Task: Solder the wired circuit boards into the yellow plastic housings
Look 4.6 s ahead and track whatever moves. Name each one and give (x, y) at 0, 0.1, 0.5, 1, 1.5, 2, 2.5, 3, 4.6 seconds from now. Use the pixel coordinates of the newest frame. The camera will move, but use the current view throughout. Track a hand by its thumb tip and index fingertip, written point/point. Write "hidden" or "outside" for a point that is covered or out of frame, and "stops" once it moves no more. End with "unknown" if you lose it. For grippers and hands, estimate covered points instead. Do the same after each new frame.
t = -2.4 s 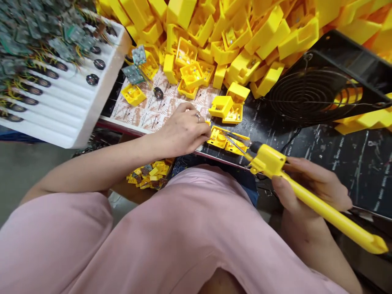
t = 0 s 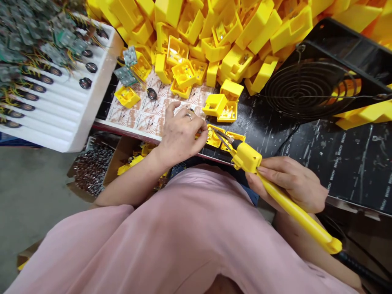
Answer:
yellow soldering gun: (266, 180) (262, 180) (278, 178) (280, 152) (262, 145) (257, 145) (292, 171) (288, 187) hidden
yellow plastic housing: (214, 136) (214, 136) (214, 136) (214, 136) (214, 136) (214, 136) (214, 136) hidden (201, 126)
wired circuit board: (130, 56) (130, 56) (130, 56) (130, 56) (145, 84) (161, 113) hidden hidden hidden
left hand: (204, 127)/(203, 131) (204, 127)/(203, 132) (205, 127)/(204, 132) (205, 124)/(205, 121) (128, 56)/(134, 57) (173, 100)/(174, 96) (189, 124)/(192, 126) (200, 135)/(199, 139) (202, 140)/(199, 142)
right hand: (243, 171)/(257, 177) (242, 169)/(250, 176) (256, 172)/(264, 173) (254, 158)/(258, 148) (235, 151)/(237, 140) (231, 151)/(233, 149) (278, 173)/(319, 140) (265, 175)/(289, 158) unknown

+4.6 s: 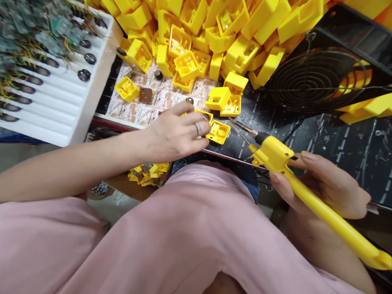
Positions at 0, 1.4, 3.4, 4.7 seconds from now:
yellow soldering gun: hidden (289, 184) (288, 119) (255, 122)
yellow plastic housing: (232, 105) (232, 105) (232, 105) (235, 131)
left hand: (206, 134)/(202, 137) (215, 122)/(213, 123) (149, 158)/(168, 139) (206, 94)/(208, 69)

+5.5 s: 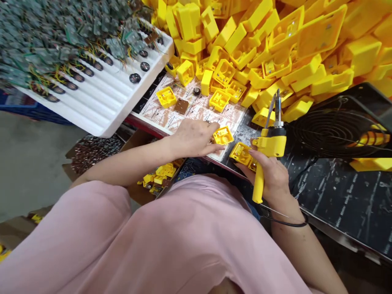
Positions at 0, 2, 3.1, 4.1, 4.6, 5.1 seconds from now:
yellow soldering gun: (265, 153) hidden (305, 199) (283, 193) (275, 191) (292, 191)
yellow plastic housing: (253, 162) (264, 164) stops
yellow plastic housing: (223, 136) (228, 146) stops
left hand: (220, 148)/(211, 130) (217, 142)/(214, 145) (217, 143)/(212, 144) (219, 137)/(215, 140) stops

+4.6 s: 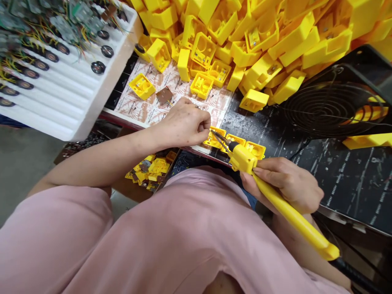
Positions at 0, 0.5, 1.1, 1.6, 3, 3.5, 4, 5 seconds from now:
yellow soldering gun: (263, 181) (279, 181) (297, 184) (298, 175) (258, 141) (315, 182) (338, 168) (271, 192)
yellow plastic housing: (255, 151) (255, 151) (255, 151) (255, 151) (243, 150) stops
wired circuit board: (164, 96) (164, 96) (164, 96) hidden (183, 115) (195, 115) (193, 125) hidden
left hand: (204, 130)/(202, 133) (203, 130)/(201, 133) (203, 130)/(201, 133) (192, 109)/(196, 107) (194, 106)/(196, 108) (209, 107)/(210, 109) (210, 121)/(206, 120) (211, 131)/(211, 131)
right hand: (242, 169)/(253, 176) (255, 168)/(273, 159) (265, 171)/(298, 159) (266, 173)/(307, 159) (229, 151)/(235, 138) (292, 183)/(342, 142) (391, 173)/(330, 138) (248, 178)/(260, 188)

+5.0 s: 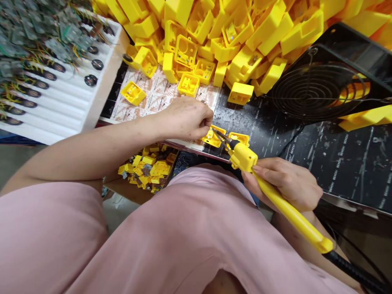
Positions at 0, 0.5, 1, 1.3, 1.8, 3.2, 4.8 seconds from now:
yellow soldering gun: (263, 181) (280, 180) (287, 177) (283, 176) (292, 175) (287, 183) (306, 172)
wired circuit board: hidden hidden (189, 138) (191, 137) (184, 124) hidden hidden
left hand: (202, 127)/(203, 128) (205, 128)/(204, 129) (174, 138)/(177, 126) (189, 135)/(193, 132) (176, 117)/(177, 114) (202, 135)/(200, 141) (206, 149)/(215, 126)
right hand: (241, 170)/(251, 178) (257, 168)/(267, 162) (267, 164)/(299, 153) (264, 162)/(287, 152) (269, 161)/(296, 150) (263, 179)/(264, 170) (262, 172)/(298, 149)

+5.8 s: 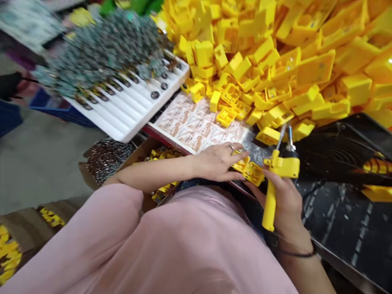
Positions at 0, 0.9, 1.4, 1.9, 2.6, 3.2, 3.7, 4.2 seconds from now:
yellow soldering gun: (276, 176) (253, 158) (287, 178) (349, 214) (275, 211) (294, 218) (298, 215) (296, 220)
yellow plastic housing: (241, 163) (234, 159) stops
yellow plastic housing: (255, 173) (245, 167) (251, 171) stops
left hand: (241, 173)/(244, 149) (203, 129)/(205, 131) (215, 141)/(213, 143) (224, 149)/(223, 151) (226, 150)/(224, 151) (226, 151)/(224, 150) (227, 151)/(225, 151) (221, 153)/(218, 156)
right hand: (250, 177)/(263, 165) (234, 168)/(235, 160) unknown

